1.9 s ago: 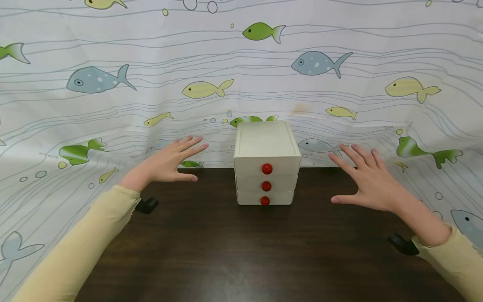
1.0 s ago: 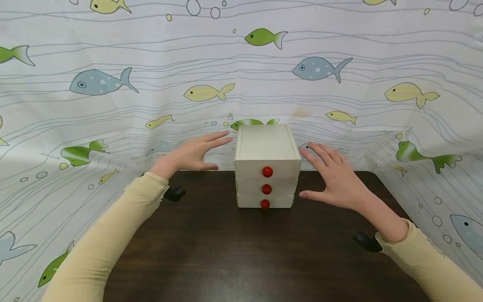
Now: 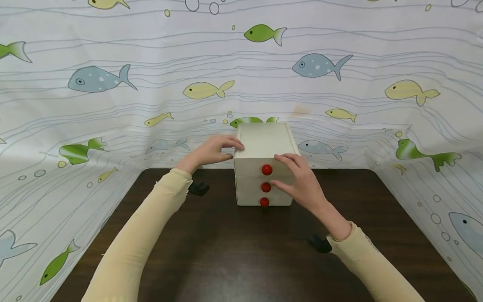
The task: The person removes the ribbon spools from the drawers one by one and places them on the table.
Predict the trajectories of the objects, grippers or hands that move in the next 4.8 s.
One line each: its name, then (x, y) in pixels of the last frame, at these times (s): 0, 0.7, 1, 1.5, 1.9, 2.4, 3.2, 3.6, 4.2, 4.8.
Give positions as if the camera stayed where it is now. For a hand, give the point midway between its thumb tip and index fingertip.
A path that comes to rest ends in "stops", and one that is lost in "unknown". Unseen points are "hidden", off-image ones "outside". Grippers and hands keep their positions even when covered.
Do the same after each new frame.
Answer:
cream top drawer with red knob: (266, 167) (266, 167) (267, 167) (267, 166) (267, 172) (269, 185) (270, 206) (270, 214) (271, 219) (271, 221)
right hand: (270, 171) (263, 170) (260, 170) (261, 169) (261, 176) (264, 190) (265, 214) (265, 225) (266, 230) (265, 230)

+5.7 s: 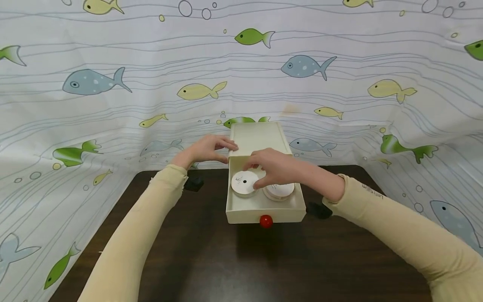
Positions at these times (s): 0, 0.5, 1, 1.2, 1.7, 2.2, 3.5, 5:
white ribbon spool: (244, 182) (244, 182) (245, 183) (247, 180) (263, 164) (284, 141) (318, 159) (313, 187)
right hand: (245, 182) (236, 183) (237, 187) (238, 185) (253, 169) (277, 147) (313, 162) (309, 191)

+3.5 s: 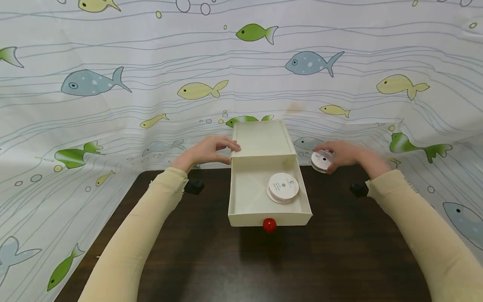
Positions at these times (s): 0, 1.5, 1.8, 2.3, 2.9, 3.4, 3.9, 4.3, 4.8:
white ribbon spool: (324, 160) (318, 188) stops
pink ribbon spool with printed label: (283, 187) (283, 187) (283, 187) (283, 187) (283, 187) (283, 187) (283, 187) (282, 188) (270, 186)
right hand: (318, 162) (314, 191) (313, 191) (313, 188) (316, 157) (301, 148) (284, 172) (279, 186) (267, 187)

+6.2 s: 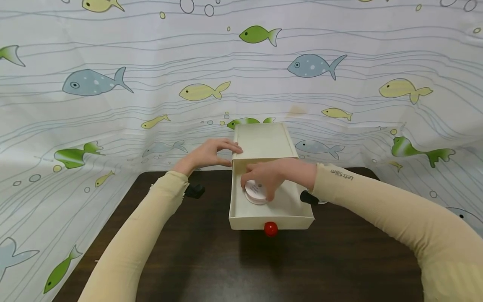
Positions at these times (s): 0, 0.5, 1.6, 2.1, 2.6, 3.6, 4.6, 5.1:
pink ribbon spool with printed label: (260, 188) (259, 182) (296, 148) (325, 147) (340, 155) (339, 178) (343, 186) (343, 191)
right hand: (251, 197) (251, 190) (287, 151) (317, 149) (331, 156) (333, 179) (337, 188) (337, 193)

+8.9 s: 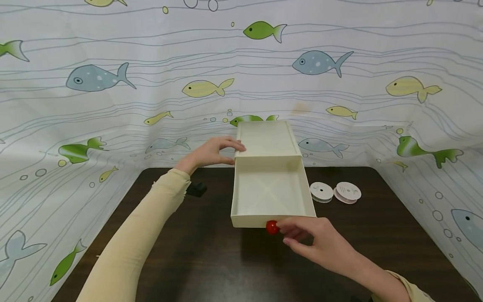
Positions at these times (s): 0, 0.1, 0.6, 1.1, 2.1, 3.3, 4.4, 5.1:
cream top drawer with red knob: (272, 221) (272, 221) (273, 220) (272, 204) (267, 169) stops
right hand: (278, 237) (277, 237) (275, 232) (274, 213) (267, 173) (267, 168) (266, 173) (262, 186)

